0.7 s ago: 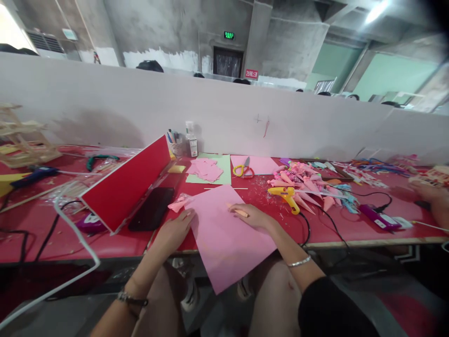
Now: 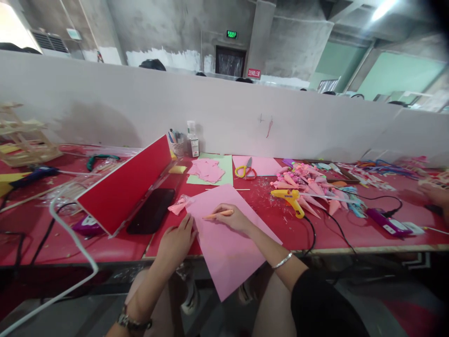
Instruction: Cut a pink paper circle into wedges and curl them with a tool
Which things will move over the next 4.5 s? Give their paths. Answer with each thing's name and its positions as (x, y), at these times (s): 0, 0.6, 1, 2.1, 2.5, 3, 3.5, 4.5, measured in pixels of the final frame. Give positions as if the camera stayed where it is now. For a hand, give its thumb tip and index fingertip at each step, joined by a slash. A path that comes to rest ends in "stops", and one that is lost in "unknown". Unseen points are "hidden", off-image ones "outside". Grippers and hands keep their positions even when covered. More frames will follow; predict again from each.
large pink paper sheet: (230, 239) (229, 238) (230, 231) (233, 215) (232, 220) (237, 224) stops
orange marker pen: (219, 214) (225, 204) (245, 244) (255, 248) (269, 249) (257, 216) (227, 219) (256, 204)
right hand: (216, 215)/(215, 216) (219, 204)/(218, 205) (236, 257)/(236, 237) (253, 250)/(247, 251) (266, 251)/(260, 253) (257, 213)/(247, 214) (227, 210)/(224, 221) (254, 203)/(251, 202)

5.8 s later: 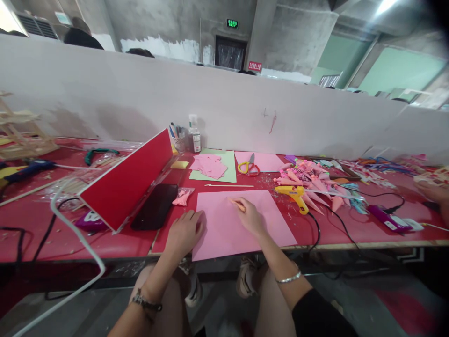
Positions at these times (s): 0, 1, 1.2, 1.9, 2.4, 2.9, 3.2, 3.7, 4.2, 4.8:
orange marker pen: (237, 204) (266, 212) (290, 217) (283, 229) (281, 231) (231, 197) (224, 200) (223, 204) (233, 195) (284, 268)
left hand: (200, 223)/(202, 214) (201, 223)/(203, 213) (202, 221)/(202, 213) (212, 250)/(217, 237) (203, 228)/(202, 216) (204, 228)/(202, 216) (204, 228)/(201, 217) (205, 228)/(202, 216) (205, 228)/(202, 213) (234, 247)/(218, 213)
right hand: (236, 206)/(232, 203) (255, 209)/(249, 209) (276, 218)/(271, 217) (274, 233)/(266, 222) (268, 225)/(263, 215) (221, 191)/(223, 198) (219, 194)/(218, 200) (218, 195)/(218, 204) (224, 191)/(222, 192) (278, 230)/(259, 245)

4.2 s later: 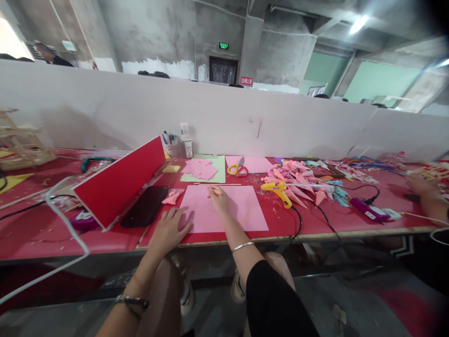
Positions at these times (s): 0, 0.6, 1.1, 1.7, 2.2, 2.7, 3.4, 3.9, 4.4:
large pink paper sheet: (221, 208) (221, 208) (221, 208) (221, 208) (221, 208) (221, 208) (221, 211) (192, 231) (175, 194)
orange marker pen: (215, 190) (232, 226) (234, 243) (227, 264) (214, 236) (155, 180) (150, 181) stops
left hand: (191, 223)/(189, 209) (211, 231)/(195, 200) (215, 243)/(210, 208) (201, 251)/(206, 240) (196, 237)/(198, 227) (173, 195)/(168, 183) (173, 260)/(192, 252) (201, 258)/(206, 260) (180, 222)/(180, 223)
right hand: (210, 189)/(208, 190) (244, 210)/(228, 223) (234, 230)/(223, 246) (229, 250)/(211, 264) (211, 234)/(205, 233) (228, 242)/(225, 225) (241, 235)/(229, 231) (212, 269)/(204, 267) (246, 211)/(250, 199)

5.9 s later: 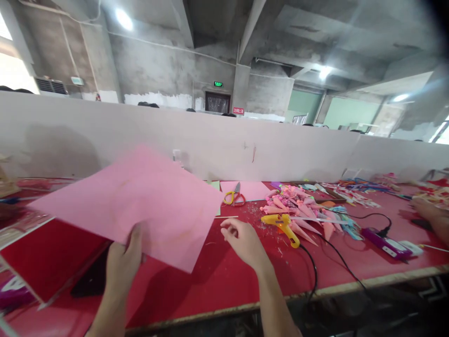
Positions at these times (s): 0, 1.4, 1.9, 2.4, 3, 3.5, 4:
large pink paper sheet: (144, 201) hidden (147, 206) (156, 206) (120, 201) (100, 201) (125, 210)
yellow and red scissors: (234, 197) hidden (236, 174) (227, 207) (214, 256) stops

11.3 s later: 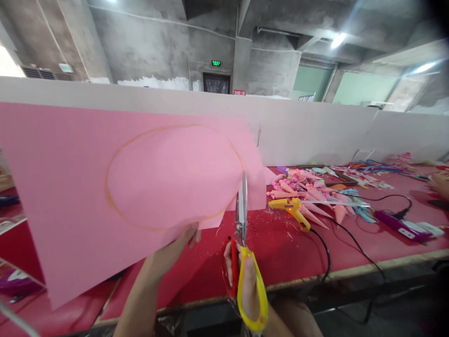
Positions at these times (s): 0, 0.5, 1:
large pink paper sheet: (144, 187) (149, 174) (139, 170)
left hand: (194, 222)/(191, 246) (175, 214)/(180, 237) (172, 216)/(177, 238)

